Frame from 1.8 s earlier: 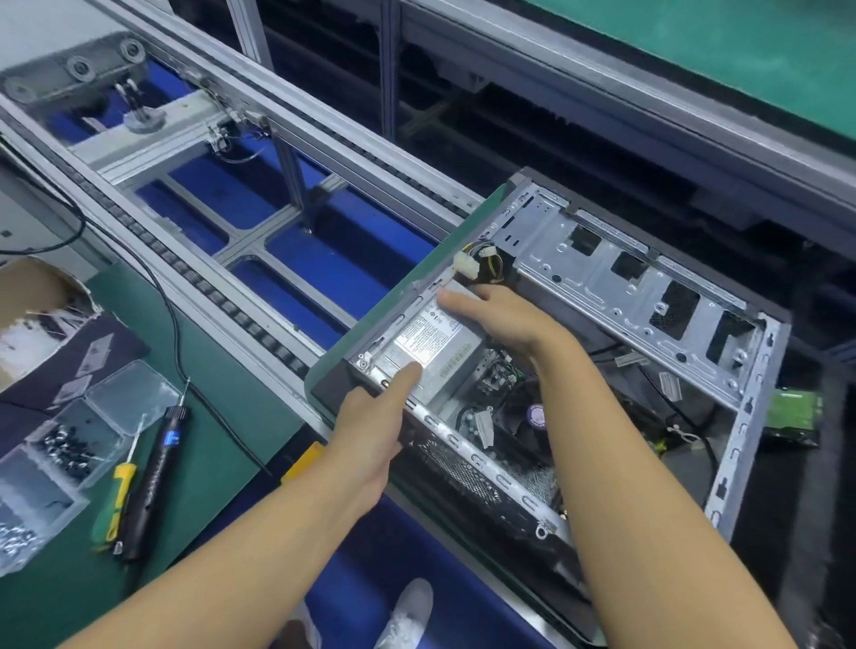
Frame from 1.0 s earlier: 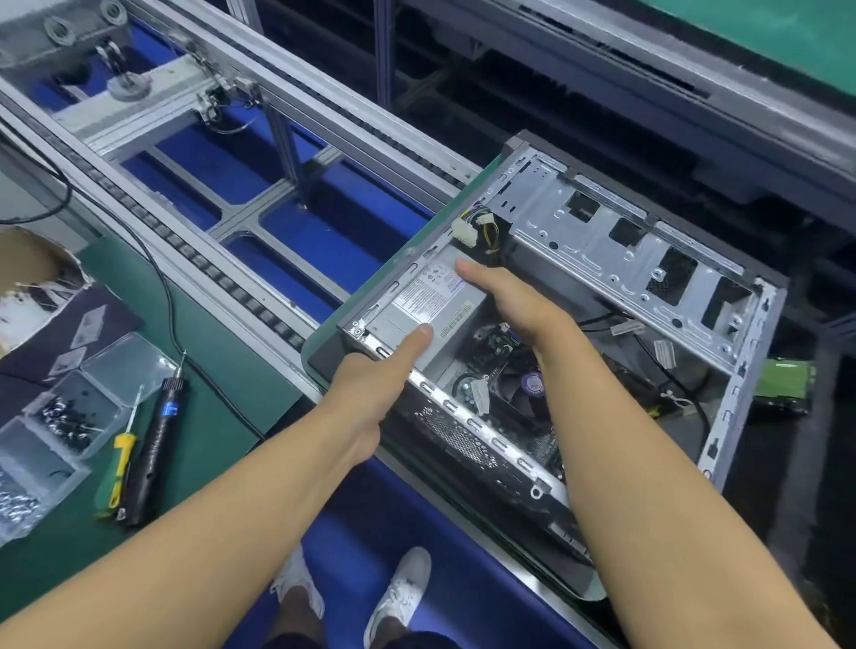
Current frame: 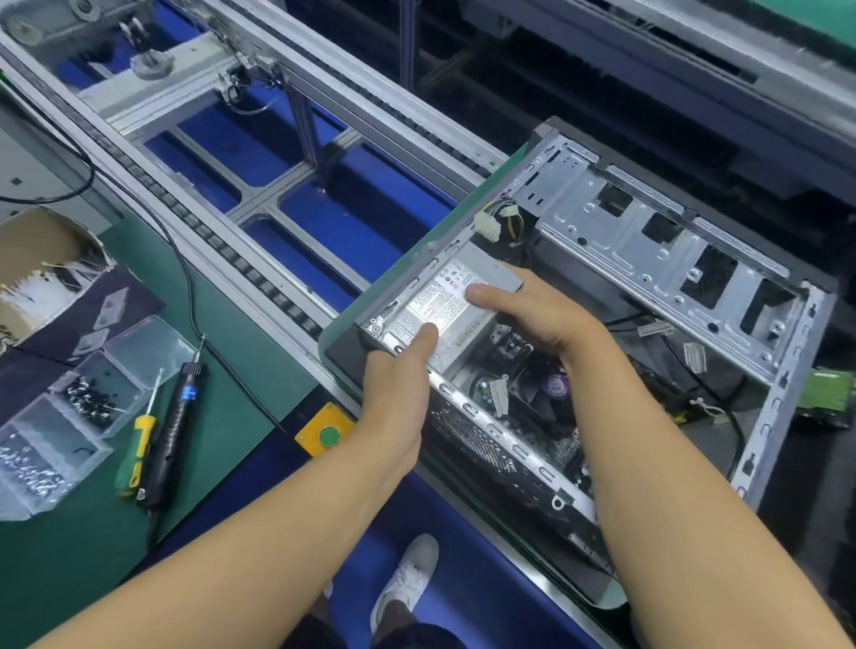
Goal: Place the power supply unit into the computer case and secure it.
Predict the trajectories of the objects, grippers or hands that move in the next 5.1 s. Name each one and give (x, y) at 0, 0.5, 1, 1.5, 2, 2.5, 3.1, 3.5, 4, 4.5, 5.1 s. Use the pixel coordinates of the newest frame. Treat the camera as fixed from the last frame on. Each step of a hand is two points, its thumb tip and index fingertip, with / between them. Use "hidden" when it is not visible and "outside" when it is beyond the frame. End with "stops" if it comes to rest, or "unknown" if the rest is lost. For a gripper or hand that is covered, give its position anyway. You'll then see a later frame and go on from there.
silver power supply unit: (449, 305) (444, 310) (464, 295) (466, 296) (469, 294) (444, 303) (437, 305) (439, 306) stops
open computer case: (602, 341) (602, 341) (609, 348) (594, 356) (587, 355) (565, 335) (579, 339) (580, 335) (580, 339) (563, 335) (566, 333)
left hand: (430, 322)/(399, 343) (416, 310)/(371, 344) (442, 295)/(420, 311) (407, 330)/(403, 352) (412, 330)/(391, 344) (392, 357)/(405, 364) (390, 395)/(381, 400) (405, 407)/(388, 403) (403, 403)/(393, 403) (395, 397)/(357, 393) (398, 402)/(403, 361)
right hand: (462, 292)/(450, 271) (457, 278)/(446, 286) (479, 268)/(472, 278) (470, 262)/(469, 283) (472, 266)/(472, 279) (446, 269)/(443, 286) (446, 267)/(444, 283) (449, 270)/(447, 284) (449, 268)/(446, 284) (449, 273)/(441, 292) (450, 268)/(444, 298)

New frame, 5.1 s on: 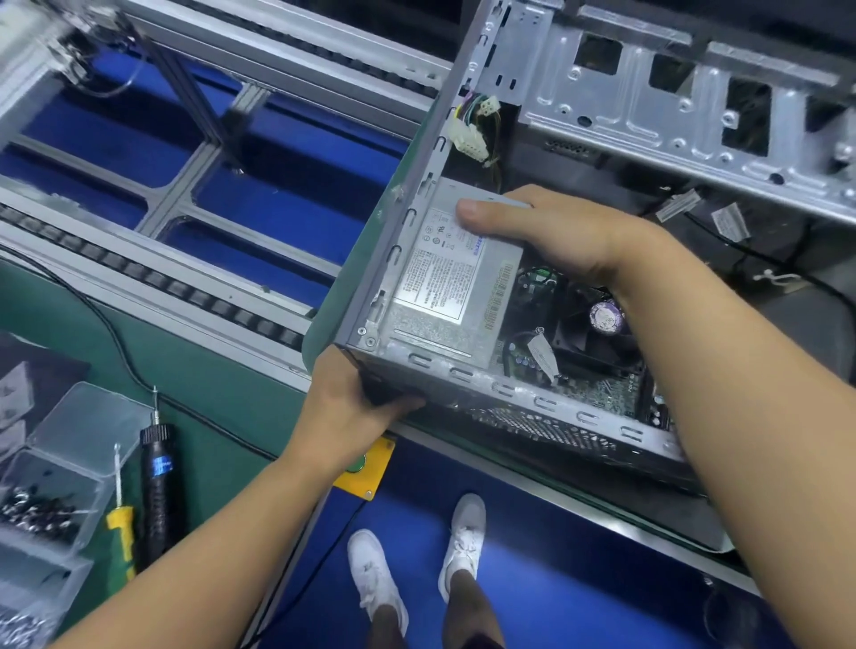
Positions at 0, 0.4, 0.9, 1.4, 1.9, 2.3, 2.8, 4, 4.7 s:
silver power supply unit: (452, 274) (453, 277) (455, 274) (456, 272) (457, 268) (453, 269) (460, 264) (433, 329) (433, 329)
open computer case: (622, 254) (615, 257) (622, 255) (622, 257) (625, 263) (643, 263) (641, 265) (630, 298) (630, 298)
black electric screwdriver: (160, 502) (160, 502) (160, 502) (160, 502) (160, 502) (160, 502) (160, 502) (166, 521) (288, 611)
left hand: (426, 398)/(423, 351) (428, 403)/(407, 354) (432, 399)/(404, 334) (431, 396)/(400, 346) (430, 400)/(399, 348) (433, 409)/(392, 348) (418, 379)/(365, 315) (187, 498)/(159, 499) (294, 601)/(315, 538)
right hand: (457, 209)/(450, 254) (450, 208)/(447, 254) (444, 219)/(442, 254) (449, 226)/(449, 245) (449, 222)/(445, 237) (458, 219)/(447, 239) (450, 211)/(466, 235) (176, 510)/(196, 482) (220, 644)/(256, 556)

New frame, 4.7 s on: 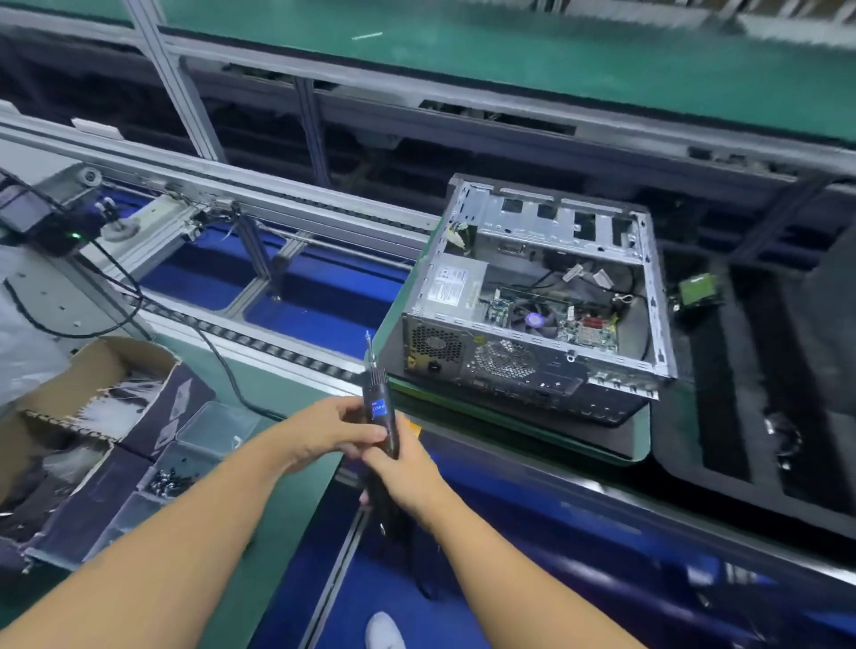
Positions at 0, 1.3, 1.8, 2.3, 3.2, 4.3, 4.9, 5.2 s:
black electric screwdriver: (383, 442) (436, 457) (437, 444) (436, 438) (436, 441) (452, 455) (542, 431) (636, 415)
left hand: (385, 439)/(389, 425) (494, 297)/(488, 265) (489, 289)/(484, 267) (489, 290)/(485, 269) (487, 283)/(479, 277) (496, 279)/(490, 275) (475, 350)/(485, 333) (611, 336)/(601, 333)
right hand: (353, 450)/(365, 418) (404, 459)/(459, 404) (408, 443)/(461, 392) (408, 425)/(445, 386) (412, 428)/(458, 383) (422, 459)/(466, 397) (513, 416)/(550, 378) (606, 400)/(641, 360)

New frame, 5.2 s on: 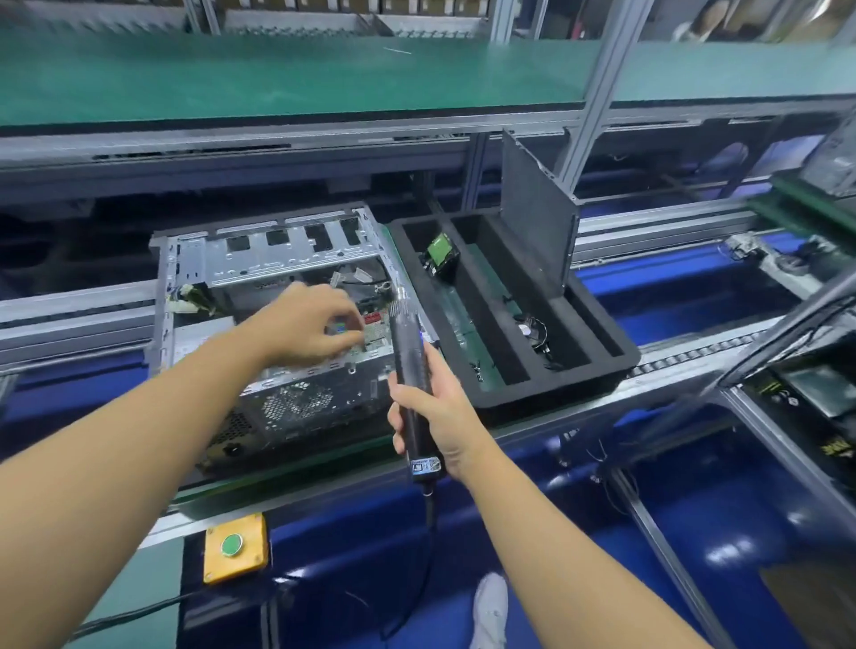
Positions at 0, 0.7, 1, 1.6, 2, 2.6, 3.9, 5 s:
black electric screwdriver: (415, 393) (569, 351) (563, 353) (555, 343) (544, 380) (469, 457) (329, 532) (303, 574)
small screw: hidden hidden hidden (500, 305) (491, 297) (404, 322) (266, 396) (253, 463)
left hand: (366, 336)/(362, 335) (467, 364)/(474, 370) (467, 365)/(473, 368) (499, 302)/(498, 300) (492, 296)/(490, 286) (407, 321)/(412, 316) (272, 397)/(272, 390) (248, 480)/(256, 490)
right hand: (385, 396)/(401, 342) (555, 350)/(543, 330) (554, 351)/(538, 332) (543, 344)/(527, 318) (526, 388)/(512, 344) (445, 475)/(432, 401) (302, 553)/(287, 478) (276, 604)/(282, 519)

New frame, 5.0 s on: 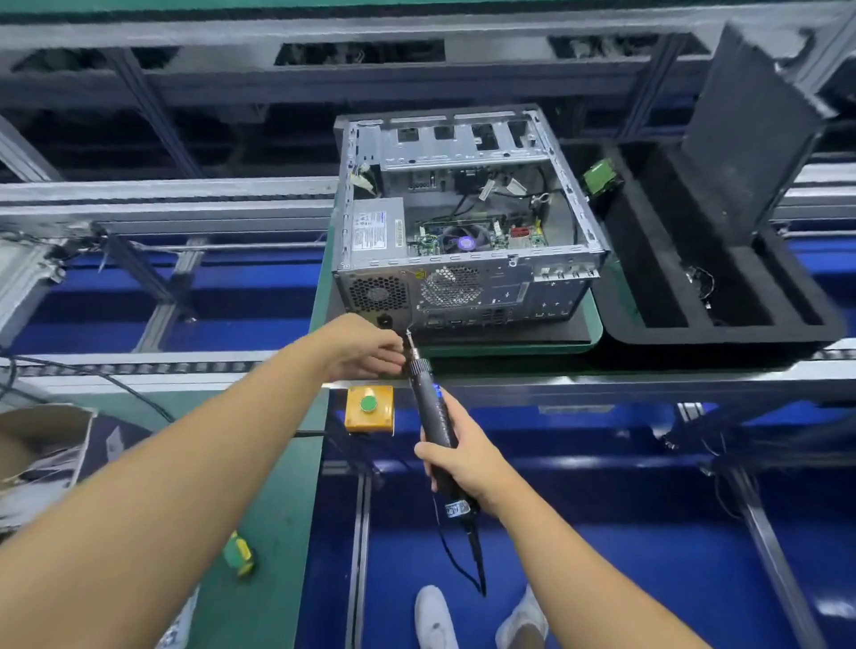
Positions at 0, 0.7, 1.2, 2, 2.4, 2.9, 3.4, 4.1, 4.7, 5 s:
black electric screwdriver: (437, 435) (432, 427) (429, 423) (419, 423) (461, 432) (661, 376) (760, 335) (743, 323) (700, 340) (643, 353)
small screw: hidden hidden hidden hidden hidden hidden hidden hidden (685, 226) (631, 191)
left hand: (401, 345)/(405, 356) (409, 222)/(390, 206) (404, 218)/(393, 214) (403, 215)/(394, 211) (416, 207)/(417, 205) (637, 234)/(646, 236) (613, 295)/(617, 299) (637, 297)/(640, 298) (698, 222)/(692, 215) (625, 198)/(634, 185)
right hand: (415, 450)/(423, 386) (407, 437)/(429, 377) (403, 429)/(428, 373) (393, 428)/(420, 370) (436, 436)/(453, 378) (632, 371)/(639, 357) (735, 331)/(743, 325) (720, 319)/(725, 310) (667, 337)/(679, 321) (606, 346)/(615, 329)

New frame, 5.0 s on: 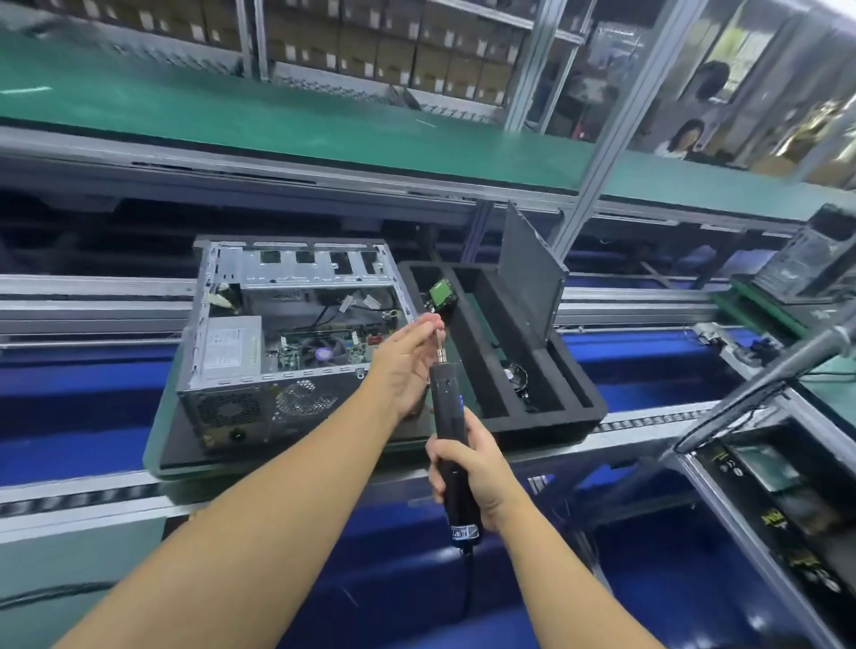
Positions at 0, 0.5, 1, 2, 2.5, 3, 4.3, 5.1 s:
black electric screwdriver: (453, 451) (351, 496) (318, 507) (271, 515) (223, 571) (214, 562) (199, 554) (210, 546)
small screw: (437, 325) (317, 366) (261, 385) (238, 393) (211, 443) (200, 447) stops
left hand: (435, 329)/(439, 321) (317, 371)/(316, 358) (259, 393)/(259, 382) (235, 397)/(242, 390) (203, 320)/(174, 324) (246, 339)/(232, 316) (237, 337)/(231, 318) (231, 337)/(233, 320)
right hand: (427, 448)/(434, 432) (317, 504)/(322, 467) (280, 520)/(271, 478) (232, 534)/(248, 491) (177, 613)/(215, 519) (171, 590)/(211, 510) (163, 575)/(188, 504) (169, 569)/(204, 497)

